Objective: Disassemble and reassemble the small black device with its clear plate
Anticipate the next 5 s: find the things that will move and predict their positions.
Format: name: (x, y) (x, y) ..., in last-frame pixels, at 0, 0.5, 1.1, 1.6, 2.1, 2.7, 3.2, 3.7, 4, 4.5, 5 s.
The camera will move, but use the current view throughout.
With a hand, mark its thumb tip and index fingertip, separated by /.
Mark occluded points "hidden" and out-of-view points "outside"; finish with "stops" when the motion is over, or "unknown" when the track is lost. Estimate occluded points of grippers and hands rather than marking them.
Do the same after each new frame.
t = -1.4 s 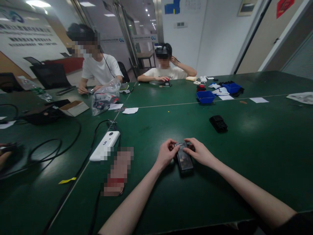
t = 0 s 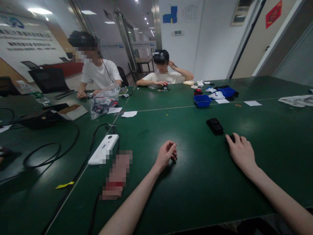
small black device: (215, 126) (215, 126) (213, 123) (179, 148) (180, 158) stops
clear rectangular plate: hidden hidden hidden (214, 127) (214, 127) (197, 133) (188, 145) (194, 146) (185, 148) (181, 153) (181, 155)
left hand: (177, 144)/(176, 147) (178, 145)/(176, 148) (178, 145)/(177, 148) (173, 143)/(174, 140) (175, 144)/(174, 146) stops
right hand: (232, 145)/(227, 136) (215, 131)/(219, 123) (214, 126)/(215, 117) (185, 145)/(180, 143) (191, 142)/(188, 140) (195, 141)/(196, 137) (190, 149)/(186, 145) (191, 141)/(188, 134) (184, 146)/(184, 135) (180, 153)/(179, 140) (182, 152)/(179, 142)

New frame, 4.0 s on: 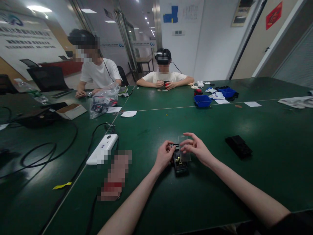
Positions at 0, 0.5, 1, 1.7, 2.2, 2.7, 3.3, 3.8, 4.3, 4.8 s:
small black device: (239, 147) (239, 147) (239, 147) (239, 147) (239, 147) (239, 147) (239, 147) (239, 147) (234, 141) (225, 134)
small black device: (180, 160) (181, 160) (181, 160) (180, 160) (180, 152) (209, 128) (215, 128) stops
clear rectangular plate: (185, 149) (180, 154) (180, 156) (180, 157) (180, 152) (205, 127) hidden hidden hidden hidden
right hand: (184, 147)/(183, 135) (179, 153)/(179, 141) (181, 153)/(178, 143) (180, 153)/(178, 142) (179, 153)/(177, 139) (209, 131)/(206, 120) (215, 130)/(212, 126) (217, 129)/(221, 125) (228, 137)/(232, 134) (221, 125)/(220, 121)

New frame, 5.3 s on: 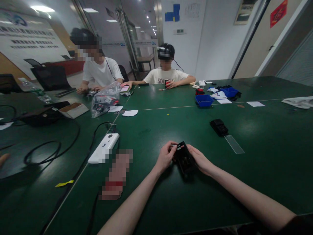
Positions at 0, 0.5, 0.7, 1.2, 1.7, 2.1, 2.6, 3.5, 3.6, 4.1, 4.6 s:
clear rectangular plate: (234, 144) (234, 144) (232, 145) (229, 146) (196, 149) (193, 150) (185, 156) (184, 157) (184, 157) (183, 158) (184, 160)
right hand: (187, 146)/(180, 148) (199, 138)/(198, 141) (214, 132)/(217, 137) (223, 140)/(227, 142) (195, 149)/(191, 146) (189, 146)/(188, 137) (182, 157)/(182, 143) (182, 158)/(182, 144) (182, 158)/(182, 144) (183, 159)/(181, 146) (183, 160)/(179, 148)

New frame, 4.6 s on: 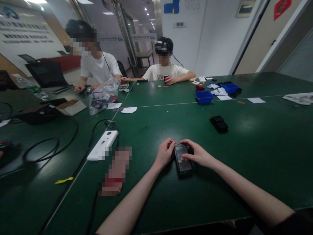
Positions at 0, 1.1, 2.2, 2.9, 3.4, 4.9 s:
small black device: (183, 160) (184, 155) (238, 142) (243, 143) stops
small black device: (219, 124) (219, 124) (219, 124) (216, 122) (205, 126) (181, 158)
clear rectangular plate: hidden hidden hidden hidden (218, 126) (194, 137)
right hand: (182, 157)/(179, 144) (183, 148)/(182, 139) (231, 140)/(229, 134) (216, 124)/(220, 115) (206, 126)/(205, 121) (188, 145)/(189, 141)

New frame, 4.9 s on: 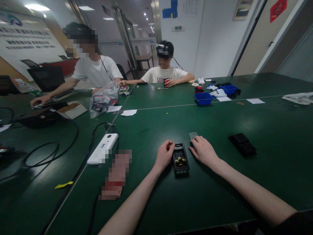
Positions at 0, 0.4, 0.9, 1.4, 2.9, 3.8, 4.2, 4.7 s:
small black device: (180, 160) (181, 160) (182, 161) (183, 161) (183, 162) (187, 146) (215, 126) (216, 126)
clear rectangular plate: (194, 138) (190, 146) (195, 150) (183, 156) (183, 159) (187, 145) hidden hidden
left hand: (176, 144)/(175, 147) (176, 144)/(175, 147) (176, 145)/(175, 148) (177, 145)/(175, 149) (178, 146)/(177, 148) (179, 145)/(175, 141) (178, 145)/(177, 145) (180, 146)/(178, 148)
right hand: (188, 147)/(189, 143) (189, 147)/(186, 140) (194, 143)/(188, 138) (183, 152)/(182, 141) (183, 154)/(179, 144) (187, 145)/(184, 133) (215, 129)/(214, 123) (216, 129)/(213, 125)

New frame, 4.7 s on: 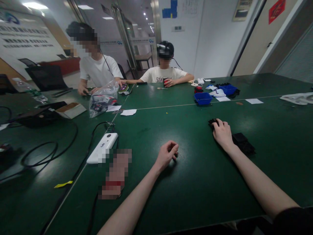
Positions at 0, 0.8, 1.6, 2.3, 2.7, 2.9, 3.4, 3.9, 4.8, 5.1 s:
small black device: (243, 144) (236, 140) (189, 151) (182, 161) (183, 161) (184, 162) stops
clear rectangular plate: hidden hidden (237, 142) (237, 142) (237, 142) (237, 142) (237, 142) (237, 142) (195, 146) (197, 146)
right hand: (215, 129)/(212, 125) (231, 138)/(234, 136) (192, 138)/(190, 141) (186, 149)/(182, 149) (187, 151)/(180, 145) (187, 152)/(180, 144) (187, 153)/(181, 143) (211, 134)/(214, 136) (196, 146)/(194, 146) (195, 139)/(190, 132)

